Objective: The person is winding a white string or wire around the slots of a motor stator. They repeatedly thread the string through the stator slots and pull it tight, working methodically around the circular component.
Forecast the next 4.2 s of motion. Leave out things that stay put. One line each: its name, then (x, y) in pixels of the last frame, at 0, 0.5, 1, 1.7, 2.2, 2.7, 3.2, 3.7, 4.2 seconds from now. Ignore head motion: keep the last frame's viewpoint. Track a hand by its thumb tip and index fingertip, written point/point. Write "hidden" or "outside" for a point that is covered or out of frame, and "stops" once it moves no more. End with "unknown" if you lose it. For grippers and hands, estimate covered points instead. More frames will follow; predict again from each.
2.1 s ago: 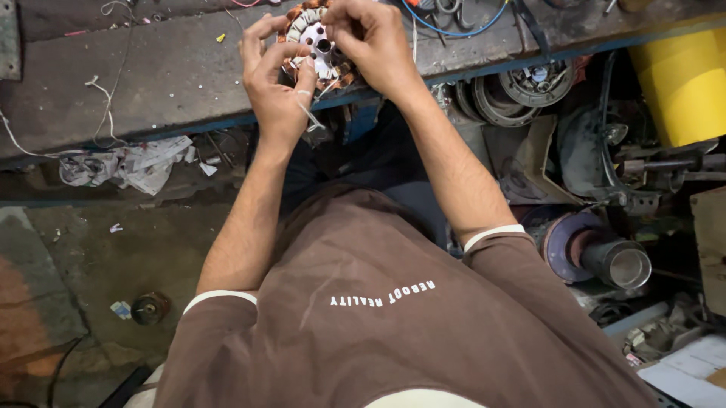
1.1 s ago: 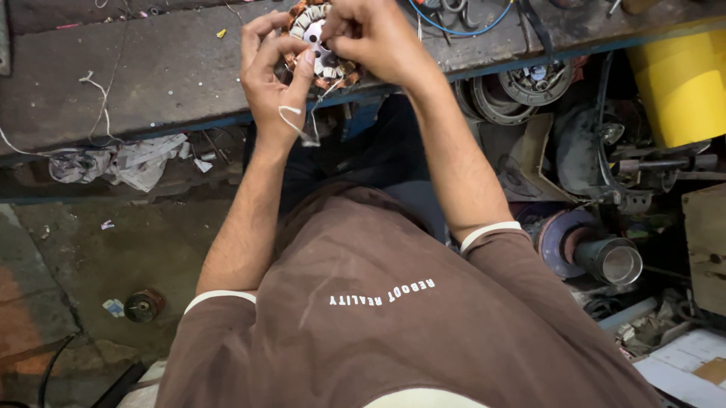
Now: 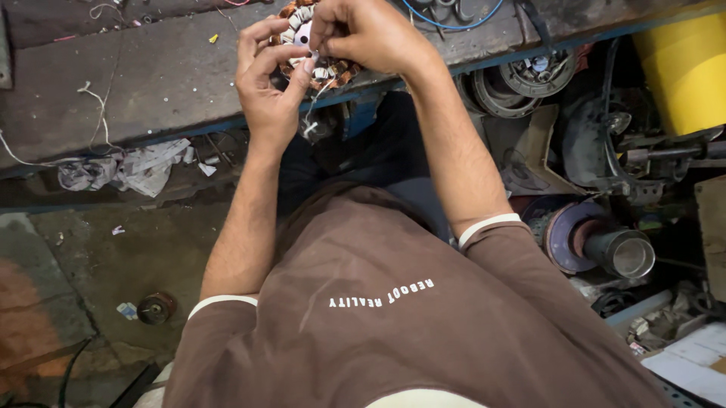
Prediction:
white lacing string: (310, 116) (311, 118) (311, 113) (319, 143) (312, 124) (292, 116) (293, 116) (307, 124) (389, 127)
left hand: (310, 63)/(306, 53) (302, 63)/(302, 53) (299, 62)/(300, 51) (318, 70)/(321, 51) (313, 64)/(310, 47) (311, 53)/(308, 42) (316, 60)/(315, 51) (309, 48)/(290, 23) (328, 67)/(328, 57)
right hand: (326, 51)/(318, 46) (332, 52)/(323, 45) (328, 54)/(321, 49) (327, 54)/(323, 46) (331, 44)/(325, 37) (333, 47)/(329, 45) (336, 87)/(336, 70) (342, 94)/(342, 91) (461, 163)/(459, 172)

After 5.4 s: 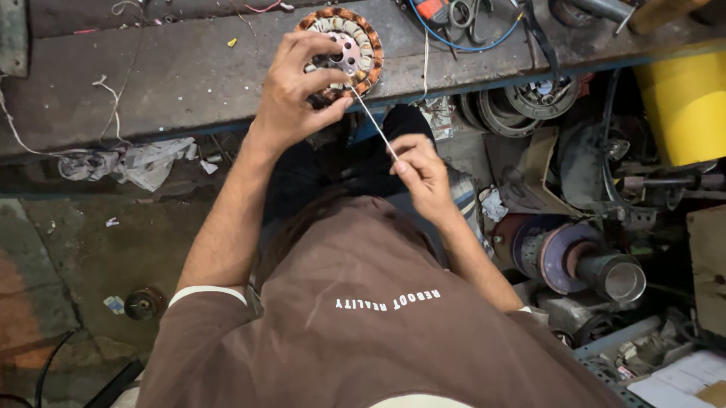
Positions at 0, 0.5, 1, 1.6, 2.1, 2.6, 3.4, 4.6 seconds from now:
round motor stator with copper windings: (340, 54) (342, 44) (324, 28) (324, 28) (324, 28) (324, 28) (324, 28) (339, 65)
white lacing string: (377, 127) (367, 106) (387, 97) (411, 130) (374, 118) (375, 117) (372, 114) (350, 107)
left hand: (345, 99)/(342, 78) (348, 96)/(345, 75) (384, 126)/(390, 83) (412, 96)/(415, 41) (379, 85)/(370, 56) (399, 132)/(397, 102) (352, 92)/(341, 95) (344, 75)/(335, 58)
right hand: (394, 158)/(393, 166) (408, 86)/(407, 114) (406, 103)/(403, 111) (446, 107)/(443, 107) (403, 118)/(397, 110) (411, 106)/(413, 88) (398, 133)/(397, 122) (350, 33)/(349, 22)

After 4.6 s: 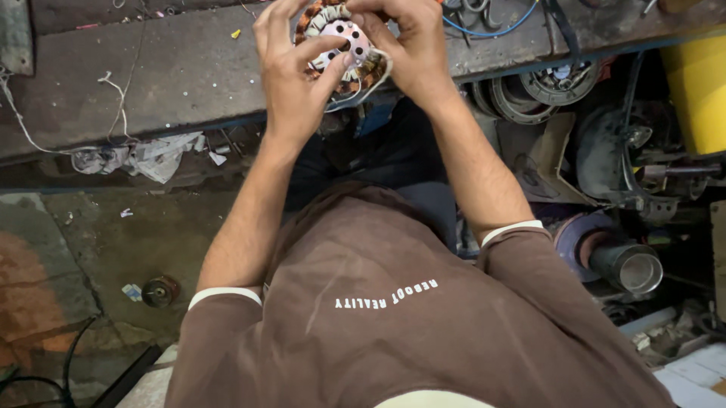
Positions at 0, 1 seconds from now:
white lacing string: (356, 95) (339, 103)
left hand: (349, 59)/(339, 41) (234, 20)/(193, 10)

